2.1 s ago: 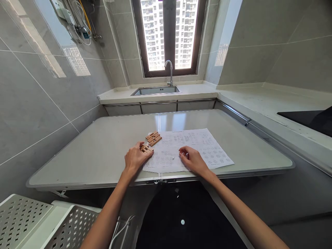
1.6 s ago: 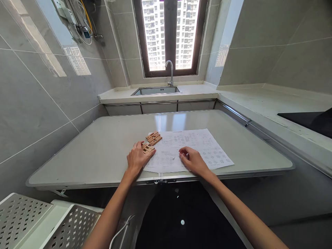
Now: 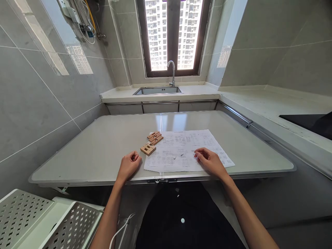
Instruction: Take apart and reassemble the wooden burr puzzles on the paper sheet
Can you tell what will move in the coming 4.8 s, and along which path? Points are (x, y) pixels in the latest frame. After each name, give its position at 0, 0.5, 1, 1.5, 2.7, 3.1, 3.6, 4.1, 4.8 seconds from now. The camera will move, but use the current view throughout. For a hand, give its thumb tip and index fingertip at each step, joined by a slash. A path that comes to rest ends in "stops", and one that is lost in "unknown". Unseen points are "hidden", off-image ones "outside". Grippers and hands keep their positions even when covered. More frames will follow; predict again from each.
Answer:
dark wooden slat burr puzzle: (155, 138) (155, 138) (155, 138) (155, 138) (155, 138) (157, 137) (163, 137) (175, 144) (180, 150)
left hand: (140, 158)/(134, 161) (140, 158)/(134, 162) (139, 158)/(134, 162) (139, 158)/(134, 162) (141, 154)/(138, 158) (158, 141)/(154, 136) (165, 142)/(160, 138) (178, 152)/(174, 142) (179, 145)/(175, 149)
right hand: (196, 152)/(194, 154) (196, 152)/(195, 154) (196, 152)/(195, 154) (196, 152)/(194, 154) (197, 152)/(195, 154) (197, 152)/(195, 154) (198, 151)/(195, 153) (197, 151)/(195, 153) (187, 158)/(183, 153)

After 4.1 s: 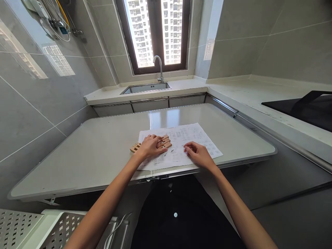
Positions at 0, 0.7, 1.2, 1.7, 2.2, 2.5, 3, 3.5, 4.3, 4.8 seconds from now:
dark wooden slat burr puzzle: (164, 142) (169, 148) (167, 146) (165, 141) (164, 141) (165, 140) (164, 140) (166, 142) (166, 144) (166, 145)
left hand: (168, 149)/(163, 140) (168, 143)/(164, 147) (161, 142)/(162, 145) (162, 142)/(163, 139) (161, 146)/(162, 139) (162, 146)/(162, 134) (161, 146)/(164, 137) (161, 150)/(166, 142) (162, 152)/(167, 144) (163, 153)/(166, 145)
right hand: (186, 147)/(184, 149) (176, 154)/(172, 150) (175, 157)/(178, 154) (171, 142)/(174, 144) (170, 142)/(173, 143) (169, 141)/(171, 142) (167, 144)/(168, 150) (167, 149)/(167, 153) (166, 150)/(168, 156) (164, 150)/(168, 157)

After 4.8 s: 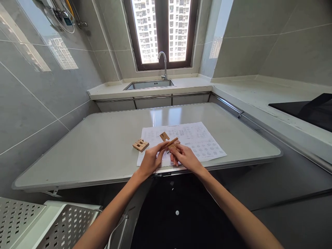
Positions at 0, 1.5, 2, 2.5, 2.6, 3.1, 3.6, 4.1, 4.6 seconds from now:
dark wooden slat burr puzzle: (170, 142) (163, 145) (163, 142) (163, 143) (162, 143) (163, 142) (164, 144) (170, 139) (198, 125)
left hand: (166, 150)/(170, 143) (160, 144)/(163, 146) (158, 142)/(158, 142) (157, 141)/(160, 142) (158, 141)/(160, 142) (159, 140)/(162, 134) (152, 137)/(163, 132) (158, 135)/(161, 132) (158, 147)/(159, 148)
right hand: (168, 147)/(171, 154) (175, 146)/(179, 147) (173, 142)/(172, 143) (170, 143)/(169, 144) (169, 144)/(168, 145) (165, 146)/(170, 147) (163, 149)/(165, 138) (169, 143)/(173, 134) (196, 125)/(203, 124)

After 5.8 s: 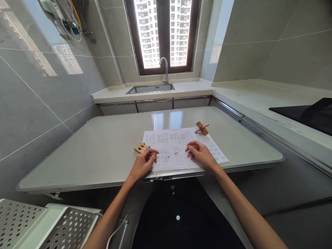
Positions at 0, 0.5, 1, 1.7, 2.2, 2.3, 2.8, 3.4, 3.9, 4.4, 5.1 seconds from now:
left hand: (156, 155)/(159, 155) (135, 151)/(137, 151) (135, 153)/(137, 154) (136, 153)/(138, 154) (136, 154)/(138, 155) (136, 154)/(138, 155) (136, 154)/(138, 155) (136, 154)/(138, 154) (149, 149)/(140, 140) (150, 149)/(143, 141) (149, 147)/(143, 140)

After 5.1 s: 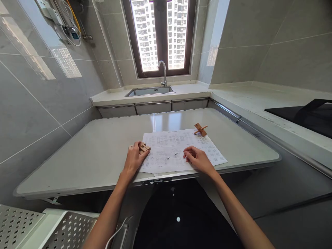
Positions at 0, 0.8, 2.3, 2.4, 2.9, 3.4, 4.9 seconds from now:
light wooden block burr puzzle: (144, 148) (165, 156) (160, 152) (160, 152) (161, 153) (163, 150) (160, 149)
left hand: (149, 149)/(143, 143) (168, 166)/(164, 149) (168, 156)/(162, 147) (168, 157)/(164, 147) (170, 161)/(165, 148) (169, 158)/(165, 147) (164, 154)/(158, 145)
right hand: (185, 152)/(184, 154) (169, 162)/(171, 160) (164, 154)/(165, 151) (164, 153)/(164, 149) (162, 154)/(164, 152) (169, 149)/(171, 147) (167, 156)/(169, 151)

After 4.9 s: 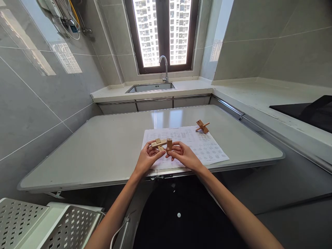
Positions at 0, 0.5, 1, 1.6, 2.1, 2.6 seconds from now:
light wooden block burr puzzle: (161, 145) (163, 146) (165, 148) (169, 151) (168, 151) (198, 134)
left hand: (165, 151)/(159, 142) (168, 152)/(162, 144) (172, 156)/(166, 145) (174, 161)/(168, 146) (172, 159)/(168, 143) (152, 151)/(151, 147)
right hand: (168, 152)/(170, 148) (168, 150)/(174, 145) (171, 152)/(175, 146) (173, 148)/(173, 143) (173, 148)/(171, 153) (201, 132)/(202, 137)

